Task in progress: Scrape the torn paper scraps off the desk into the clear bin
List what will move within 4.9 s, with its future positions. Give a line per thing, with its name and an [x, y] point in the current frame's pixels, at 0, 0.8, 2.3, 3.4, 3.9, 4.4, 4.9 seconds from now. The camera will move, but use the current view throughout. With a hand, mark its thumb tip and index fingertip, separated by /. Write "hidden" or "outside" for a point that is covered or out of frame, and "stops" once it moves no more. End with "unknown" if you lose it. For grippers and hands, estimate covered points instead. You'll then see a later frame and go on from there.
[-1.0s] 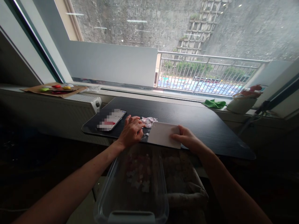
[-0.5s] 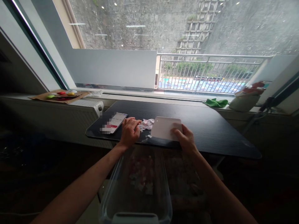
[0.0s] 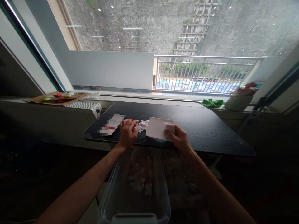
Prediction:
right hand: [166, 131]/[166, 130] [163, 133]/[162, 131] [172, 129]/[171, 128] [166, 131]/[165, 129] [170, 132]/[169, 130] [164, 134]/[163, 131] [166, 134]/[164, 131]

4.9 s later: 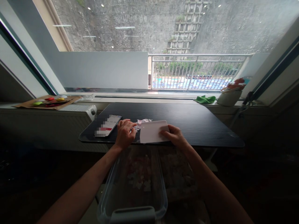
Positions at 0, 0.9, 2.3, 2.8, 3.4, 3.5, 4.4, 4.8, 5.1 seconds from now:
white plastic scraper: [154, 132] [160, 125] [166, 122] [167, 121] [167, 121] [167, 121] [168, 120] [165, 118] [161, 118]
left hand: [133, 128]/[138, 127] [125, 126]/[129, 123] [129, 128]/[132, 126] [129, 128]/[132, 126] stops
right hand: [161, 132]/[160, 129] [168, 126]/[166, 123] [173, 122]/[172, 119] [172, 123]/[173, 119] [173, 123]/[173, 119] [172, 123]/[173, 119] [172, 121]/[172, 116] [169, 120]/[168, 115] [166, 120]/[166, 116]

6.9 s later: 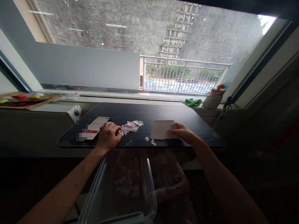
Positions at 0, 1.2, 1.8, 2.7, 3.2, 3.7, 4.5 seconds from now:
white plastic scraper: [164, 129] [159, 133] [150, 120] [144, 124] [145, 125] [144, 124] [157, 124]
left hand: [120, 130]/[121, 130] [120, 130]/[121, 131] [120, 131]/[122, 130] [120, 131]/[123, 129] [123, 135]/[128, 133] [125, 137]/[129, 138] [124, 137]/[128, 137]
right hand: [169, 132]/[169, 127] [165, 134]/[164, 128] [154, 123]/[157, 119] [149, 126]/[152, 122] [149, 127]/[152, 123] [151, 126]/[152, 122] [164, 126]/[164, 123]

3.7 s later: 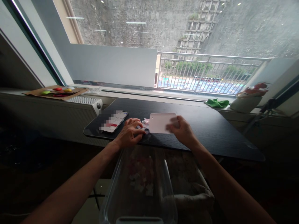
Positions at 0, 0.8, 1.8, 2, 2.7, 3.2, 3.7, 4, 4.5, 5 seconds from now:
white plastic scraper: [163, 123] [177, 124] [158, 125] [155, 122] [161, 122] [162, 121] [172, 124] [158, 119] [156, 120] [152, 123]
pile of torn paper scraps: [145, 124] [150, 124] [141, 126] [139, 126] [142, 126] [143, 126] [147, 125] [141, 125] stops
left hand: [141, 134]/[146, 135] [141, 133]/[145, 134] [133, 122]/[136, 122] stops
right hand: [170, 126]/[171, 122] [185, 127]/[185, 123] [164, 127]/[165, 123] [163, 125]/[163, 121] [166, 125]/[167, 121] [169, 124]/[171, 120] [177, 126]/[179, 121] [164, 122]/[166, 118] [162, 123]/[163, 118] [159, 125]/[161, 120]

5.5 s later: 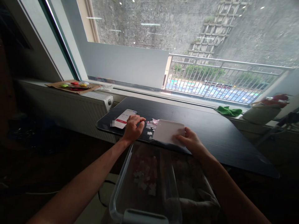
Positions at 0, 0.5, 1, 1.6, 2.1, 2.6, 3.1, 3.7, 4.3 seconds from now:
white plastic scraper: [169, 133] [165, 134] [169, 132] [173, 126] [186, 132] [195, 137] [190, 141] [184, 139] [186, 133]
left hand: [143, 122]/[146, 122] [143, 121]/[146, 122] [143, 122]/[146, 122] [144, 123]/[147, 125] [147, 131]/[149, 133] [147, 131]/[148, 133] [147, 131]/[148, 133] [147, 131]/[149, 133] [150, 132]/[150, 133]
right hand: [175, 135]/[176, 131] [172, 137]/[172, 131] [175, 136]/[176, 131] [180, 129]/[182, 125] [194, 134]/[196, 130] [204, 142]/[206, 137] [198, 145]/[200, 141] [190, 143]/[192, 138] [191, 137]/[193, 135]

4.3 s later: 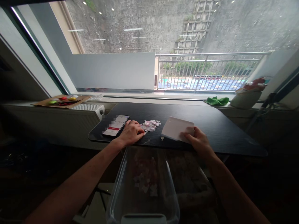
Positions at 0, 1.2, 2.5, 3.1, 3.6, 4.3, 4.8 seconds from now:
white plastic scraper: [178, 129] [178, 129] [168, 124] [170, 122] [169, 120] [178, 121] [186, 134]
left hand: [143, 134]/[144, 135] [149, 129]/[151, 130] [138, 129]/[141, 127] [139, 130]/[142, 129] stops
right hand: [183, 132]/[185, 130] [183, 132]/[186, 130] [173, 127]/[174, 122] [177, 124]/[178, 120] [173, 121]/[176, 119] [183, 122]/[183, 119] [192, 132]/[192, 132]

